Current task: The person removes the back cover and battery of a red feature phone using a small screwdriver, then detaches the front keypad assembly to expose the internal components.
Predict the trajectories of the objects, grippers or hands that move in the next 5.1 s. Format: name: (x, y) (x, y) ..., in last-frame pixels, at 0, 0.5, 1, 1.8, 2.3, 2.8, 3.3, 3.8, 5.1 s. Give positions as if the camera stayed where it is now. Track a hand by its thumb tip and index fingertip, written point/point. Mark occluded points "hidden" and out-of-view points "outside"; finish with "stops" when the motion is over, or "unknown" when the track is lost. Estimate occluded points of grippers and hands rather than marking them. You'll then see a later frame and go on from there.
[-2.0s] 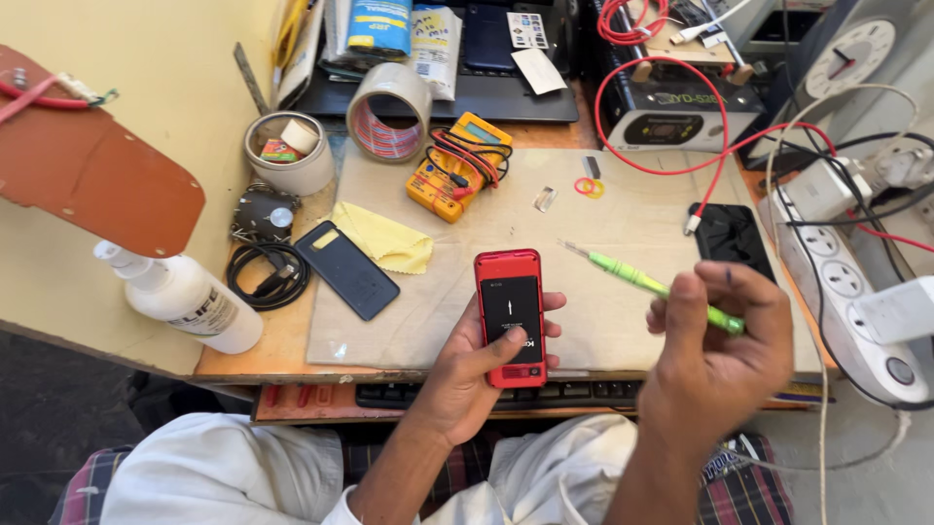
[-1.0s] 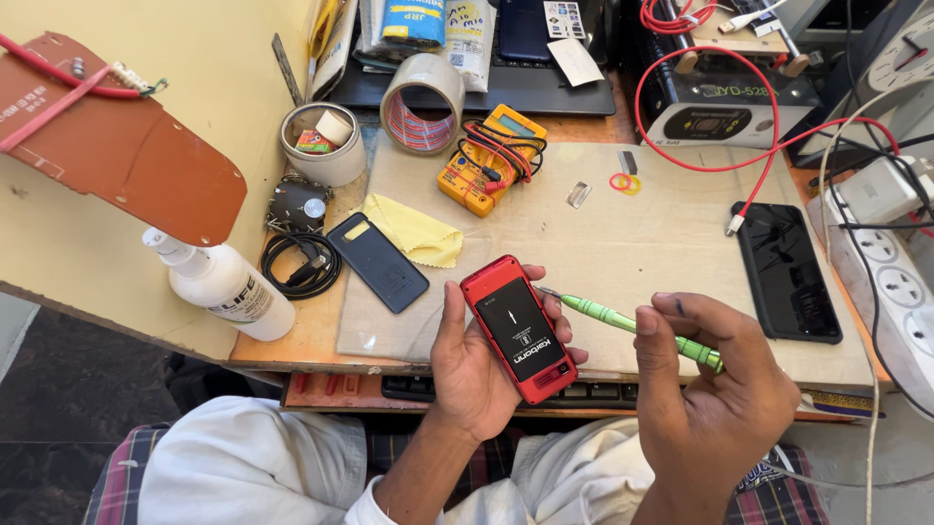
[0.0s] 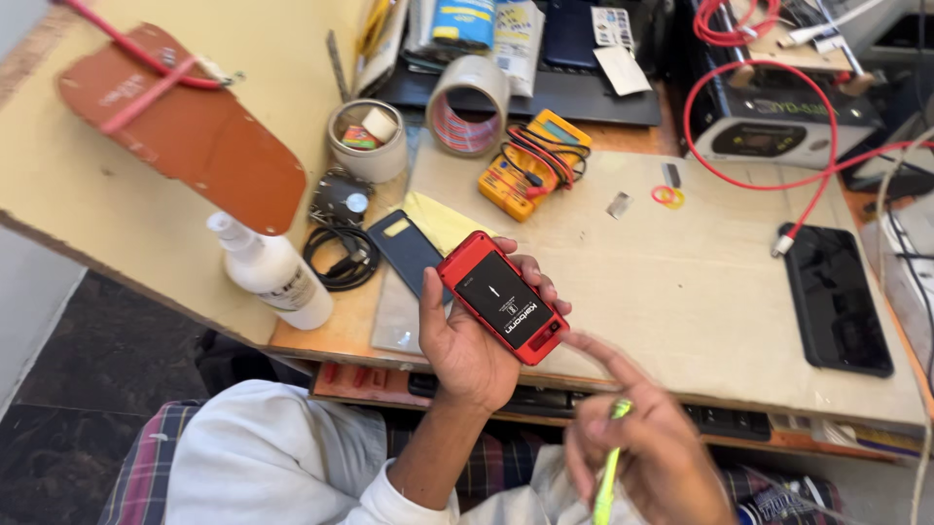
red feature phone: (504, 298) (486, 286) (524, 305) (511, 285) (501, 275) (495, 274) (494, 272) (493, 269) (506, 272)
black Karbonn phone battery: (504, 299) (488, 291) (506, 301) (532, 315) (528, 296) (660, 297) stops
small green screwdriver: (610, 467) (540, 467) (567, 442) (608, 417) (610, 425) (716, 361) (578, 247) (568, 244) (578, 267)
left hand: (422, 269)/(510, 245) (406, 276)/(492, 249) (490, 320)/(557, 287) (472, 298)/(547, 270) (443, 257)/(525, 240) (423, 249)/(494, 231) (429, 248)/(500, 231) (430, 243)/(502, 227) (452, 240)/(524, 228)
right hand: (590, 426)/(554, 333) (537, 411)/(532, 314) (560, 378)/(544, 312) (569, 325)/(562, 335) (577, 325)/(547, 311) (732, 296)/(744, 295) (594, 209)/(603, 201) (579, 205)/(586, 199) (577, 264)/(600, 277)

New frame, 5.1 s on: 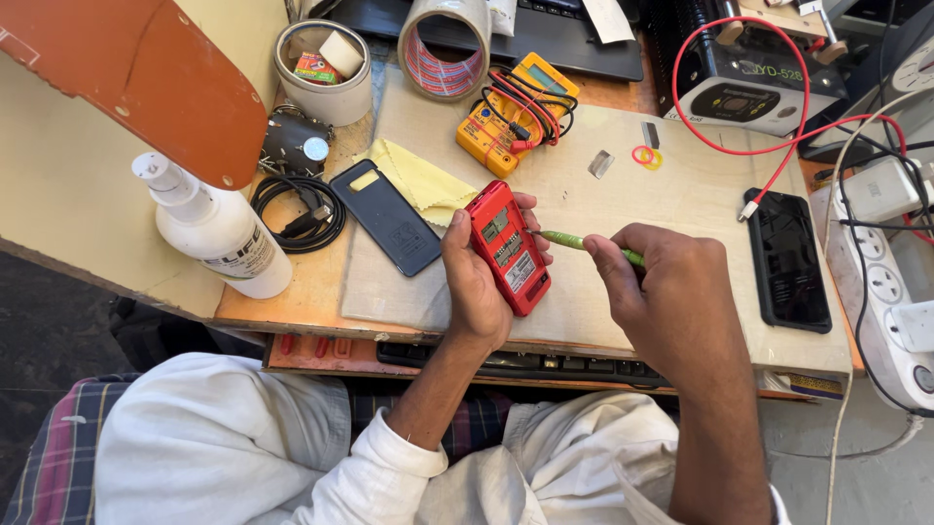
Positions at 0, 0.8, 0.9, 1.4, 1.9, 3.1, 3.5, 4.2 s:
red feature phone: (508, 248) (510, 257) (511, 257) (513, 260) (516, 262) (516, 269) stops
small green screwdriver: (587, 245) (584, 249) (584, 251) (585, 253) (586, 252) (598, 250) (601, 250) (608, 257)
left hand: (452, 212)/(526, 201) (455, 213)/(532, 208) (457, 210)/(533, 208) (460, 210)/(536, 210) (463, 210)/(539, 212) (465, 217)/(534, 223) stops
right hand: (588, 243)/(606, 256) (585, 252)/(607, 267) (582, 258)/(603, 264) (583, 259)/(611, 254) (586, 262)/(611, 250) (598, 248)/(613, 211) (596, 264)/(599, 225) (612, 246)/(616, 229)

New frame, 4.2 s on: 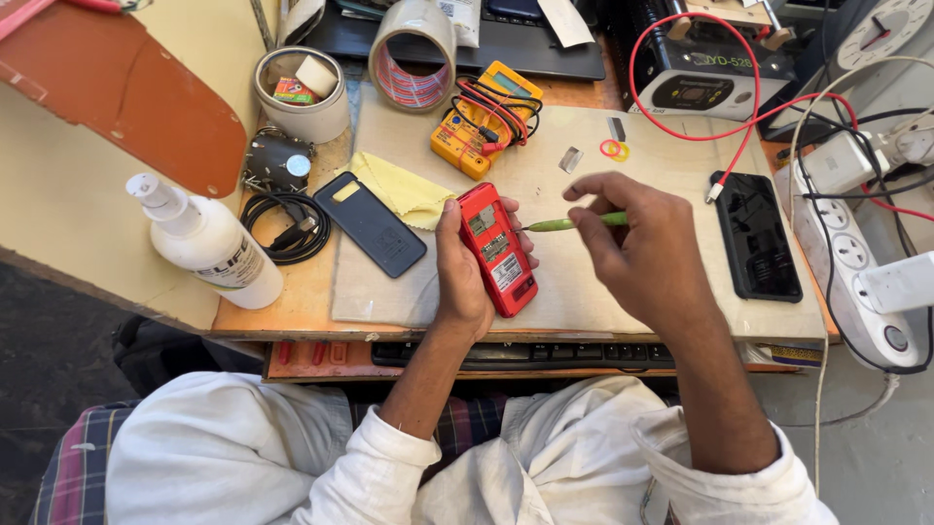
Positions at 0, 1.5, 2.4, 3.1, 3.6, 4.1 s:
red feature phone: (498, 249) (496, 244) (493, 241) (507, 213) (506, 196) (510, 266)
small green screwdriver: (574, 223) (572, 212) (579, 216) (616, 215) (646, 226) (628, 250)
left hand: (445, 201)/(511, 206) (444, 194)/(509, 202) (443, 188)/(509, 196) (547, 204)/(534, 181) (552, 140)/(530, 178) (454, 194)/(547, 207)
right hand: (576, 212)/(578, 196) (569, 215)/(574, 187) (582, 223)/(581, 197) (620, 222)/(634, 199) (651, 225)/(661, 213) (634, 246)/(653, 235)

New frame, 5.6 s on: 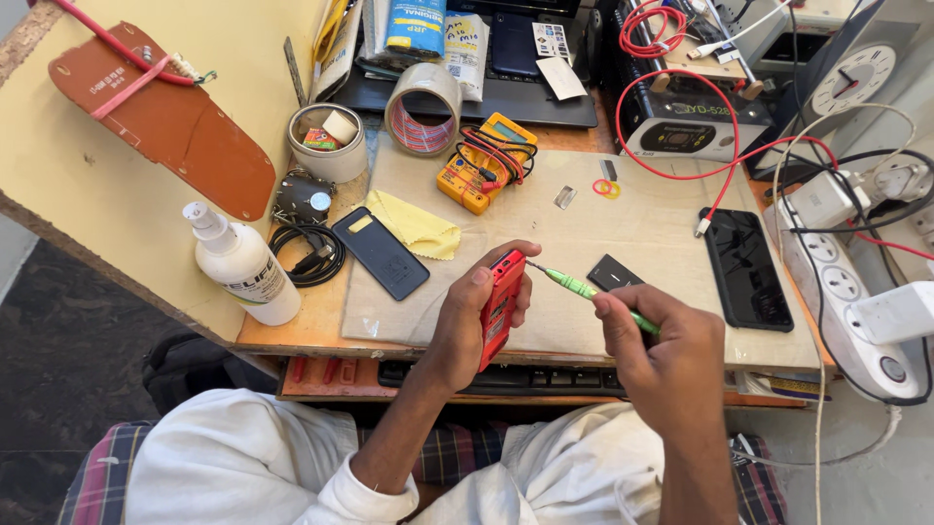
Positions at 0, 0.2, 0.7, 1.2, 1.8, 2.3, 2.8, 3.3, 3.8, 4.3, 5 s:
red feature phone: (499, 308) (499, 311) (509, 326) (505, 329) (496, 329) stops
small green screwdriver: (593, 295) (594, 295) (592, 299) (583, 300) (569, 288) (563, 287) (553, 272) (550, 269) (555, 269) (556, 270) (576, 263)
left hand: (483, 263)/(538, 252) (485, 263)/(540, 257) (490, 270)/(544, 267) (484, 273)/(538, 270) (471, 266)/(529, 277) (465, 266)/(524, 274) (461, 259)/(522, 271) (459, 259)/(522, 275) stops
right hand: (600, 296)/(602, 308) (599, 303)/(610, 299) (609, 309)/(614, 321) (590, 302)/(603, 325) (578, 293)/(598, 308) (574, 295)/(595, 305) (557, 281)/(566, 233) (551, 273)/(547, 243) (548, 268)/(554, 253) (551, 273)/(560, 248) (574, 270)/(573, 240)

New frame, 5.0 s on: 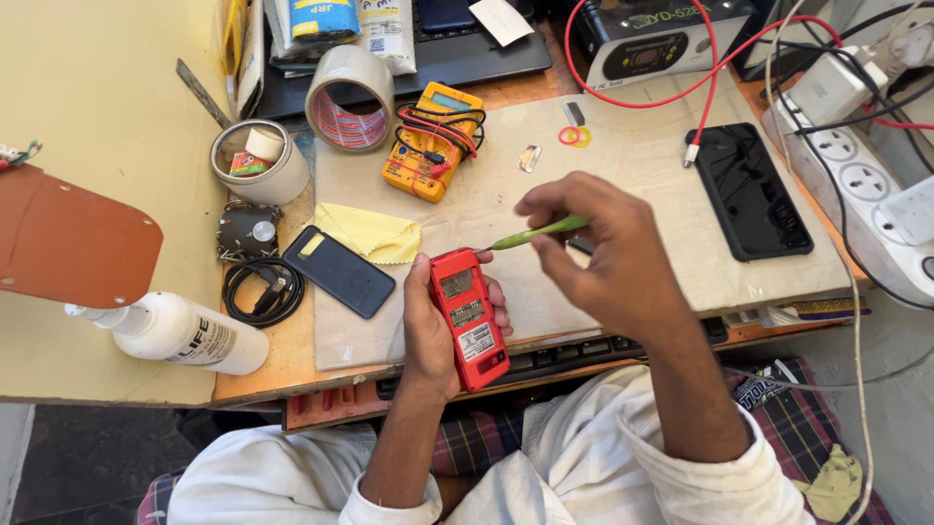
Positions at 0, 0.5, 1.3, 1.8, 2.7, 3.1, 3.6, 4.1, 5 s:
red feature phone: (470, 318) (464, 266) (470, 299) (470, 327) (461, 331) (467, 336) (478, 342) (477, 341) (485, 339)
small green screwdriver: (537, 233) (570, 220) (537, 276) (521, 312) (523, 310) (527, 303) (539, 307) (538, 301) (540, 295)
left hand: (416, 256)/(490, 256) (492, 230)/(476, 207) (404, 226)/(495, 213) (406, 251)/(500, 241) (413, 255)/(490, 246) (426, 258)/(498, 255) (436, 262)/(507, 259) (434, 264)/(506, 261) (438, 260)/(515, 265)
right hand: (537, 242)/(527, 209) (570, 225)/(577, 188) (544, 274)/(560, 246) (524, 304)/(546, 278) (528, 315)/(543, 306) (533, 317)/(555, 298) (546, 315)/(575, 307) (545, 311)/(575, 293) (558, 293)/(576, 287)

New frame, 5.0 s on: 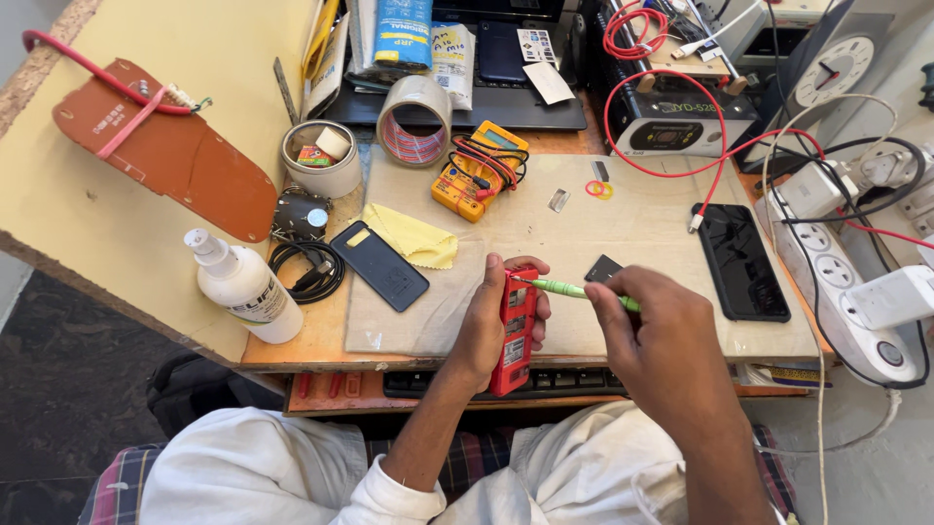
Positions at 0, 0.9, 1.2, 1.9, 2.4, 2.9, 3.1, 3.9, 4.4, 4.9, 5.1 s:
red feature phone: (514, 331) (517, 327) (517, 328) (518, 328) (496, 302) (495, 281) (497, 275) (493, 256) (479, 276) (516, 272) (522, 297)
small green screwdriver: (578, 292) (578, 279) (583, 274) (596, 272) (598, 262) (595, 250) (595, 246) (663, 254) stops
small metal razor blade: (559, 200) (559, 200) (559, 200) (559, 200) (559, 200) (559, 200) (559, 200) (559, 200) (569, 220) (581, 243) (561, 234)
left hand: (487, 254)/(547, 272) (491, 253)/(546, 271) (493, 255)/(544, 273) (490, 256)/(543, 272) (523, 268)/(507, 239) (523, 247)/(511, 224) (527, 247)/(514, 224) (491, 179)/(520, 206) (432, 208)/(501, 215) (451, 242)/(496, 219) (510, 286)/(509, 270)
right hand: (592, 293)/(607, 292) (572, 289)/(577, 258) (571, 290)/(589, 231) (586, 282)/(601, 239) (592, 271)/(610, 237) (591, 258)/(603, 231) (592, 253)/(604, 227) (595, 227)/(599, 216) (567, 188)/(582, 183) (567, 234)/(568, 228) (549, 238)/(550, 222)

